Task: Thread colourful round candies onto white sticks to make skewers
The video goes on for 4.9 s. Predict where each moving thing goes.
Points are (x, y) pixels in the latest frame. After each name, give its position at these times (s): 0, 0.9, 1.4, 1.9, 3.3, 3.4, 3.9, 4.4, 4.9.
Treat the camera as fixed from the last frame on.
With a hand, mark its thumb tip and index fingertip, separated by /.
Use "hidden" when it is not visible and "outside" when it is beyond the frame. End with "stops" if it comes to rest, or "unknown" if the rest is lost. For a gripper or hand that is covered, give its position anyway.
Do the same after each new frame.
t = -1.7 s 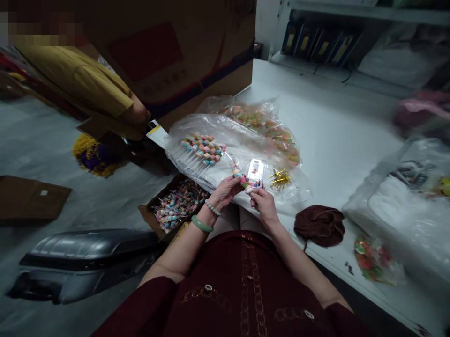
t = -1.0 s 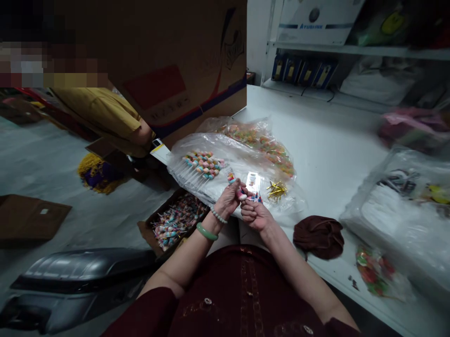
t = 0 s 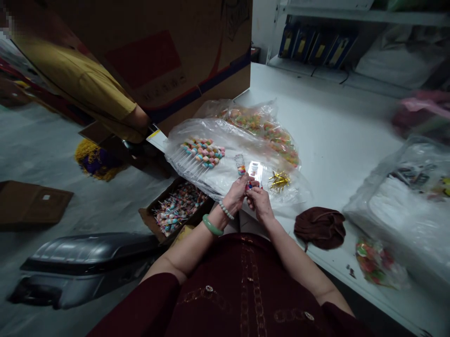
colourful candy skewer: (245, 181) (245, 183) (244, 180) (246, 181) (238, 179) (236, 181) (237, 179) (239, 177) (242, 176)
clear printed candy wrapper: (243, 172) (241, 179) (240, 176) (243, 177) (236, 175) (234, 178) (234, 177) (236, 174) (239, 172)
left hand: (247, 171)/(253, 180) (254, 179)/(254, 188) (251, 177)/(253, 188) (246, 170)/(248, 173) (237, 164)/(239, 169) (234, 163)/(233, 168) (235, 166)/(232, 168) (242, 165)/(241, 170) (245, 175)/(244, 177)
right hand: (246, 190)/(249, 195) (256, 186)/(255, 192) (253, 190)/(250, 192) (250, 189)/(251, 194) (240, 187)/(242, 193) (241, 187)/(242, 192) (242, 185)/(243, 192) (244, 182)/(246, 192) (246, 182)/(250, 192)

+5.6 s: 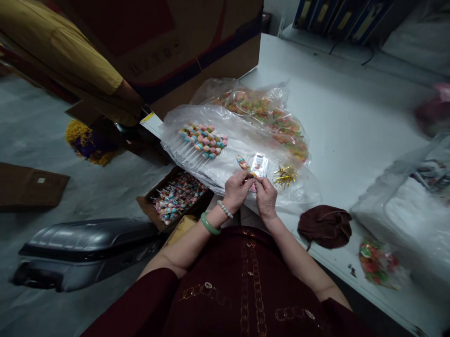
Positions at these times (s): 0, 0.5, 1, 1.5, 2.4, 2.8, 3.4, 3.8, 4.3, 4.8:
colourful candy skewer: (247, 172) (244, 174) (244, 174) (240, 177) (246, 175) (241, 177) (239, 174) (244, 177) (229, 175) (229, 171)
clear printed candy wrapper: (245, 168) (241, 171) (241, 170) (238, 173) (245, 172) (239, 175) (237, 172) (242, 175) (229, 175) (229, 171)
left hand: (254, 180)/(249, 177) (247, 182)/(246, 185) (248, 186)/(247, 190) (239, 166)/(240, 169) (248, 182)/(245, 186) (248, 187)/(245, 190) (246, 190)/(244, 193) (248, 190)/(246, 192) (242, 179)/(237, 183) (240, 177)/(239, 184)
right hand: (256, 182)/(254, 184) (252, 183)/(251, 185) (249, 183)/(253, 186) (245, 186)/(249, 193) (250, 180)/(252, 189) (248, 183)/(253, 192) (247, 185)/(250, 190) (254, 184)/(250, 185) (244, 189)/(242, 193) (241, 191)/(239, 194)

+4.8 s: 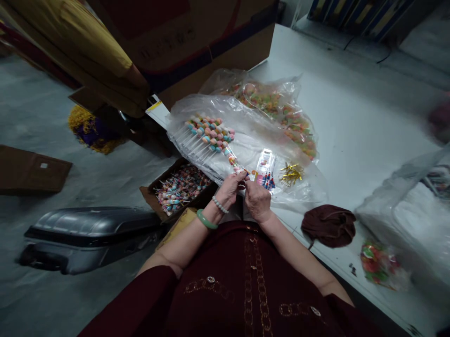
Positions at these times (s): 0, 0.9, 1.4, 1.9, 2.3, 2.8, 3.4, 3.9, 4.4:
colourful candy skewer: (236, 166) (238, 169) (233, 166) (242, 169) (237, 169) (237, 168) (251, 171) (244, 170) (253, 175)
clear printed candy wrapper: (236, 166) (238, 169) (233, 166) (242, 169) (237, 169) (237, 168) (251, 169) (242, 168) (253, 173)
left hand: (248, 172)/(246, 179) (249, 176)/(250, 179) (239, 167)/(236, 171) (252, 175)/(249, 183) (247, 170)/(241, 174) (247, 171)/(247, 172) (256, 181)/(254, 183) (259, 176)/(260, 176) (255, 185)/(253, 193)
right hand: (248, 186)/(245, 189) (245, 186)/(245, 189) (241, 189)/(241, 194) (247, 184)/(249, 189) (246, 188)/(244, 190) (244, 186)/(245, 190) (249, 178)/(254, 191) (256, 181)/(254, 185) (249, 181)/(249, 179)

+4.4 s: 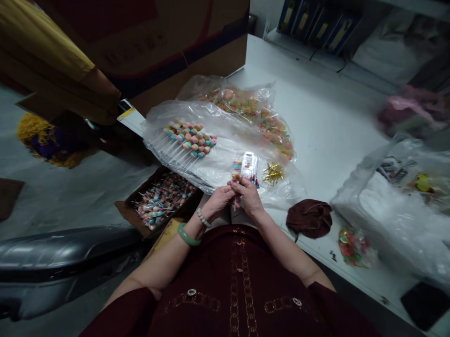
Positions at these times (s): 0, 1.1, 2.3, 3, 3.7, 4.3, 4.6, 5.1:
colourful candy skewer: (236, 178) (244, 172) (246, 172) (248, 174) (247, 173) (248, 174) (255, 181) (236, 192)
clear printed candy wrapper: (236, 176) (244, 172) (246, 172) (248, 174) (247, 173) (248, 174) (255, 181) (236, 192)
gold twist tie: hidden (274, 176) (240, 185) (242, 185) (242, 184) (241, 186) (241, 192) (234, 189)
left hand: (240, 188)/(238, 196) (240, 182)/(237, 189) (240, 181)/(236, 190) (242, 182)/(239, 191) (243, 181)/(238, 189) (241, 184)/(236, 192) (244, 191)/(239, 196) (229, 187)/(231, 194)
right hand: (233, 184)/(233, 182) (274, 178)/(274, 177) (243, 187)/(241, 186) (245, 186)/(245, 189) (246, 187)/(242, 188) (241, 188)/(241, 191) (240, 194)/(240, 187) (233, 191)/(236, 197)

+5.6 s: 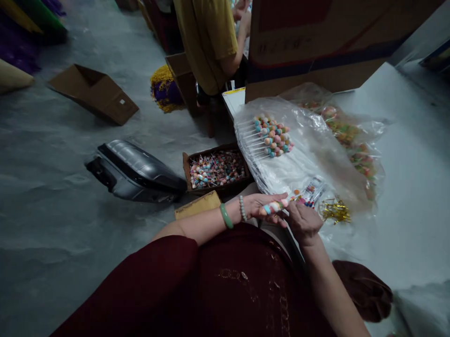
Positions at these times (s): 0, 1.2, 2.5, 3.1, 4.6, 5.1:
clear printed candy wrapper: hidden (309, 198) (260, 171) (248, 162) (238, 147) (259, 169)
colourful candy skewer: hidden hidden hidden hidden (269, 142) (291, 170)
left hand: (292, 195)/(289, 211) (301, 194)/(297, 198) (267, 161)/(264, 166) (248, 148)/(244, 153) (244, 150)/(242, 157) (259, 167)/(260, 163)
right hand: (285, 206)/(290, 207) (312, 206)/(306, 207) (266, 181)/(269, 185) (252, 168)/(254, 173) (255, 143)/(255, 148) (288, 182)/(289, 181)

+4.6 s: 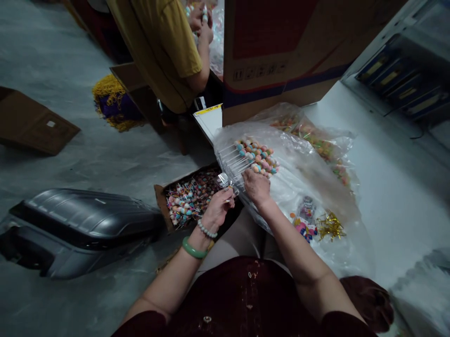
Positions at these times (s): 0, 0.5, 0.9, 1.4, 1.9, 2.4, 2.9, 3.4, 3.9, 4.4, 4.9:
clear printed candy wrapper: (227, 184) (255, 206) (289, 225) (316, 247) (313, 231) (309, 229) (308, 227) (284, 219) (300, 228) (279, 207) (287, 206)
colourful candy skewer: (257, 169) (285, 197) (303, 210) (332, 232) (335, 234) (331, 229) (327, 230) (317, 227) (310, 222) (308, 234) (303, 235)
pale round candy: hidden (283, 183) (301, 192) (328, 209) (332, 212) (329, 211) (319, 211) (291, 217) (291, 217) (291, 217) hidden
left hand: (235, 188)/(233, 195) (255, 204)/(254, 197) (294, 224)/(290, 224) (329, 253)/(317, 247) (329, 237)/(318, 236) (324, 239)/(308, 241) (315, 229)/(308, 230) (290, 207)/(281, 212) (314, 229)/(303, 227) (288, 212)/(280, 203) (290, 214)/(287, 216)
right hand: (244, 173)/(243, 177) (286, 212)/(285, 208) (298, 227)/(293, 224) (322, 247)/(316, 239) (326, 247)/(319, 243) (322, 241)/(316, 239) (319, 240)/(315, 236) (313, 239)/(307, 236) (302, 233)/(300, 231) (315, 245)/(308, 242) (310, 247)/(303, 245)

